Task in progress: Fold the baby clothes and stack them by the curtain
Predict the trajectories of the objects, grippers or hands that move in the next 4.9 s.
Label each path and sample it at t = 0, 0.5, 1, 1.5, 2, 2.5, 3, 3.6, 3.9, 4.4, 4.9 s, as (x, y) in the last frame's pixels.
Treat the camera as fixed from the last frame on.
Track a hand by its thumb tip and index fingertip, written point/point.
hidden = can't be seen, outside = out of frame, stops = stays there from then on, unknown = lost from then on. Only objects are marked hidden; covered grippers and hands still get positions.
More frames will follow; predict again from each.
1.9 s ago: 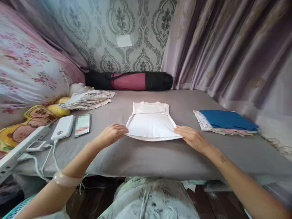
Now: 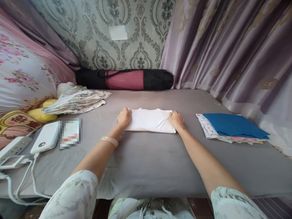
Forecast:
left hand: (130, 111)/(128, 112) (145, 119)/(145, 114) (145, 119)/(141, 113) (137, 118)/(133, 112) (141, 116)/(138, 109) (141, 117)/(138, 112) (149, 119)/(147, 114) (145, 115)/(145, 111) (145, 117)/(143, 112) (135, 116)/(135, 114) (132, 117)/(134, 113)
right hand: (172, 113)/(173, 114) (147, 118)/(144, 114) (149, 119)/(150, 113) (162, 119)/(165, 113) (160, 116)/(162, 110) (159, 118)/(162, 112) (154, 117)/(155, 112) (150, 116)/(151, 111) (148, 117)/(148, 112) (141, 116)/(144, 110) (141, 116)/(144, 111)

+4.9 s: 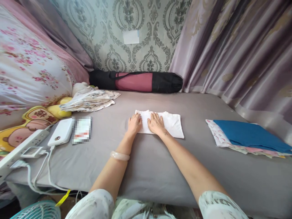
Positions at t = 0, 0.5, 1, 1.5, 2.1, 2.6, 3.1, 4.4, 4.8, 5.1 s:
left hand: (140, 119)/(141, 115) (133, 117)/(136, 114) (129, 116)/(132, 112) (128, 116)/(131, 112) (127, 116)/(130, 112) (136, 119)/(140, 114) (148, 121)/(147, 116) stops
right hand: (149, 118)/(151, 113) (142, 119)/(145, 113) (135, 116)/(136, 111) (134, 117)/(136, 111) (134, 120)/(135, 114) (140, 120)/(142, 114) (153, 122)/(154, 116) (167, 117)/(171, 112) unknown

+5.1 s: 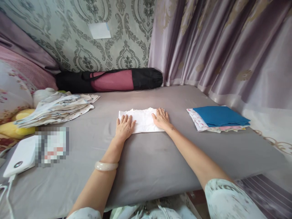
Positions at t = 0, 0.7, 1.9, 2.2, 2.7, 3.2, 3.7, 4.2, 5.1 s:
white baby shirt: (143, 120) (143, 120) (143, 120) (142, 116) (141, 109) (142, 122) stops
left hand: (134, 121)/(132, 116) (147, 127)/(142, 118) (126, 113)/(126, 111) (123, 107)/(122, 107) (117, 107)/(121, 106) (117, 129)/(124, 128) (125, 122)/(129, 121) (138, 117)/(137, 113) (128, 118)/(125, 113)
right hand: (153, 114)/(158, 110) (152, 120)/(156, 113) (157, 109)/(155, 109) (159, 103)/(158, 104) (162, 107)/(158, 106) (164, 125)/(158, 126) (158, 120)/(151, 119) (140, 118)/(139, 113) (154, 115)/(157, 110)

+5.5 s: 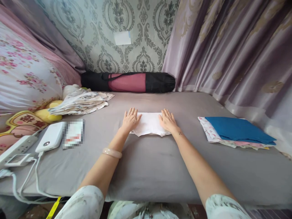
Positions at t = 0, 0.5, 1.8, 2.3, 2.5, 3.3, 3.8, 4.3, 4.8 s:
left hand: (140, 116)/(137, 110) (141, 119)/(137, 115) (149, 123)/(147, 117) (148, 122)/(145, 117) (140, 120)/(140, 114) (130, 117)/(132, 112) (123, 117)/(125, 112) stops
right hand: (160, 116)/(163, 111) (159, 119)/(162, 115) (154, 121)/(154, 115) (153, 121)/(154, 116) (147, 119)/(149, 114) (140, 118)/(144, 113) (139, 119)/(143, 114) (132, 119)/(135, 114) (128, 117)/(130, 112)

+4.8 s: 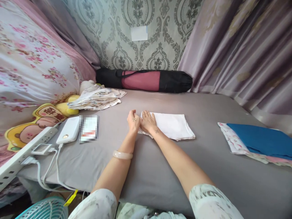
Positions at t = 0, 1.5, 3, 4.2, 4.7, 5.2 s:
white baby shirt: (166, 126) (166, 126) (166, 126) (164, 127) (164, 127) (183, 127)
left hand: (134, 114)/(136, 111) (155, 123)/(154, 117) (154, 120)/(150, 115) (144, 120)/(141, 119) (146, 120)/(141, 121) unknown
right hand: (140, 117)/(143, 112) (158, 124)/(157, 117) (175, 119)/(177, 115) (184, 124)/(185, 124) unknown

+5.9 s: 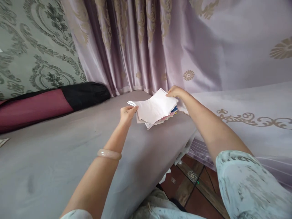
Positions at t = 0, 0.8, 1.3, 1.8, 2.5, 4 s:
white baby shirt: (154, 109) (160, 106) (158, 109) (157, 111) (152, 110) (152, 110)
left hand: (138, 106)/(137, 110) (148, 108)/(147, 111) (151, 114)/(148, 118) (152, 119)/(144, 113) (151, 120)/(150, 117) (63, 165)/(70, 164)
right hand: (166, 97)/(167, 96) (172, 93)/(172, 93) (171, 99)/(171, 99) (170, 100)/(169, 101) (160, 103)/(161, 100) unknown

